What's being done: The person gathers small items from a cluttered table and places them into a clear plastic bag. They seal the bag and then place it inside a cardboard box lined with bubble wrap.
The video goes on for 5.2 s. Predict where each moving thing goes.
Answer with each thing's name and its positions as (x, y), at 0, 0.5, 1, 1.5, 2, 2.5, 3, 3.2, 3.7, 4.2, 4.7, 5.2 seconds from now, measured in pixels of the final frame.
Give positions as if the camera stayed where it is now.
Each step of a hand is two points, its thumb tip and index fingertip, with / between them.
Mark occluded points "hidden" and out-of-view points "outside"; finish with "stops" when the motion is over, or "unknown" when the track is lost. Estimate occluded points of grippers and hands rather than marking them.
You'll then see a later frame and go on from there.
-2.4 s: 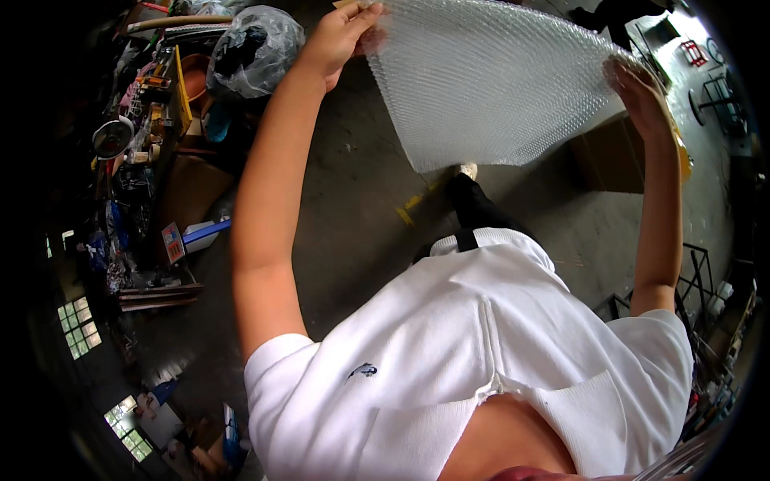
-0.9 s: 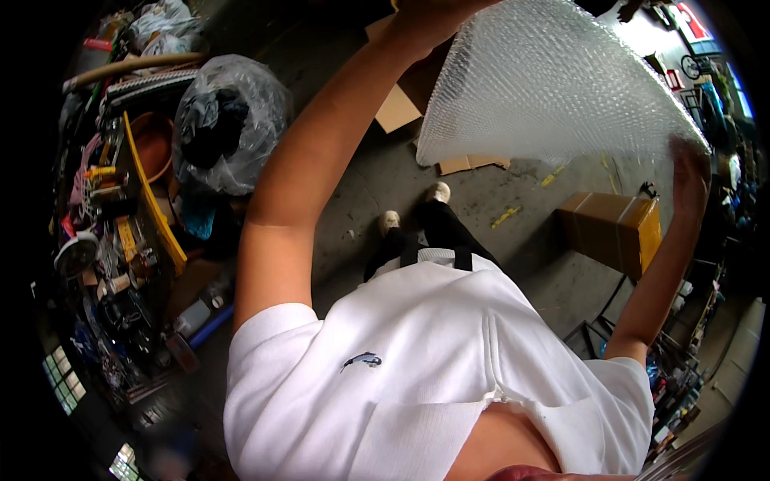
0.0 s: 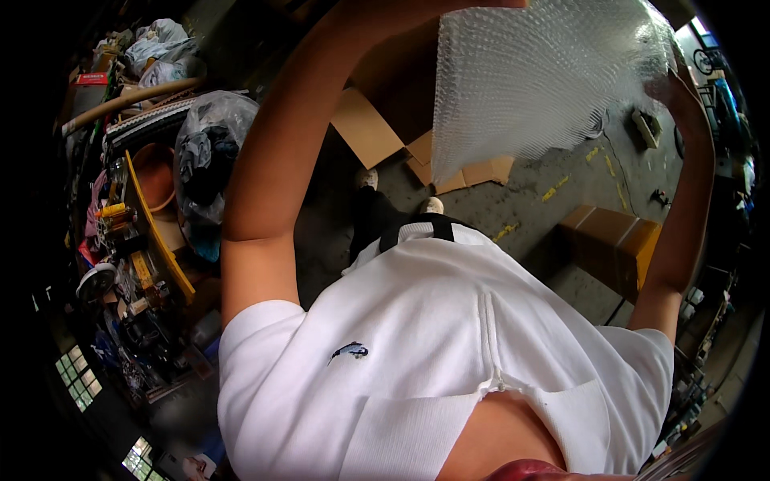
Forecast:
bubble wrap sheet: (541, 75) (443, 9) outside (335, 12) (460, 17) (414, 37) (395, 89) (391, 95) (368, 134) (356, 144) (352, 152) (375, 124)
left hand: (523, 12)/outside outside outside (320, 72)/(324, 52) (395, 17)/(405, 3) (416, 26)/(422, 22) (380, 90)/(384, 76) (374, 92)/(378, 77) (391, 107)/(391, 105) (374, 117)/(375, 117) (371, 120)/(376, 118) (378, 99)/(384, 103)
right hand: (668, 67)/(657, 54) outside outside (578, 64)/(579, 25) (604, 66)/(623, 65) (403, 61)/(403, 44) (369, 96)/(378, 99) (422, 86)/(432, 86) (397, 135)/(406, 137) (394, 151)/(398, 155) (391, 156)/(402, 158) (409, 134)/(411, 137)

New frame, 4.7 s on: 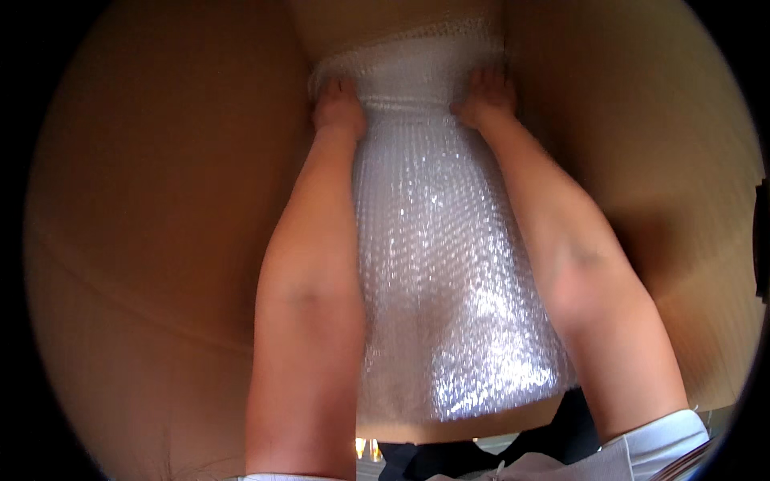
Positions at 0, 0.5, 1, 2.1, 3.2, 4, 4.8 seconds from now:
bubble wrap sheet: (431, 216) (428, 261) (428, 261) hidden hidden hidden hidden
left hand: (352, 109)/(349, 92) (304, 163)/(322, 125) (330, 418)/(329, 412) (251, 388)/(249, 384) (198, 372)/(198, 368) (124, 427)/(118, 428) (62, 334)/(60, 331)
right hand: (466, 100)/(479, 75) (509, 113)/(510, 94) (631, 382)/(629, 367) (178, 435)/(175, 426) (103, 317)/(103, 314) (90, 295)/(91, 293) (79, 292)/(80, 290)

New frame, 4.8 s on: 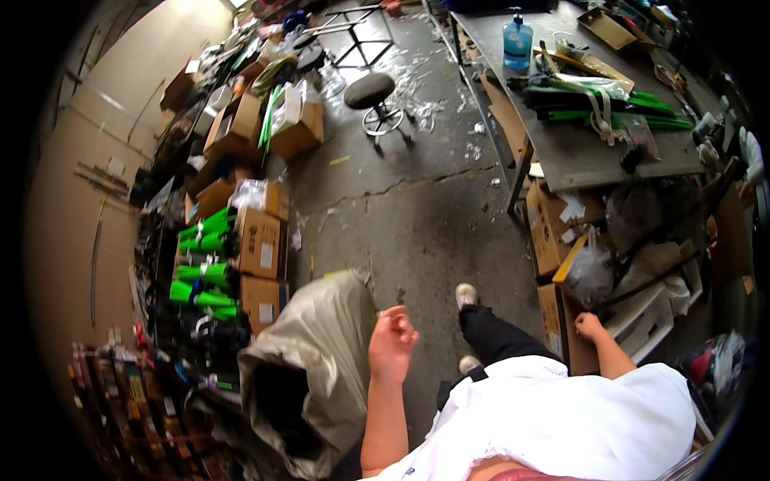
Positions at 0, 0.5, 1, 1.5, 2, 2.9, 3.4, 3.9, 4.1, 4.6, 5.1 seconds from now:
stack of blue printed fabric sleeves: hidden outside outside outside outside outside (484, 5) (487, 3) (490, 3) (493, 5) (496, 9)
left hand: (386, 321)/(401, 309) (398, 156)/(399, 154) (399, 63)/(402, 60) (409, 22)/(413, 22) outside outside outside outside/(473, 10) (470, 2)/(473, 11) (472, 6)/(475, 12) (467, 7)/(468, 14)
right hand: (577, 324)/(574, 325) (444, 175)/(443, 174) (408, 88)/(409, 89) (481, 25)/(484, 33) (512, 14)/(517, 29) (509, 13)/(514, 27) (516, 22)/(524, 33) outside/(521, 4) outside/(514, 5) outside/(509, 5) outside/(504, 0)

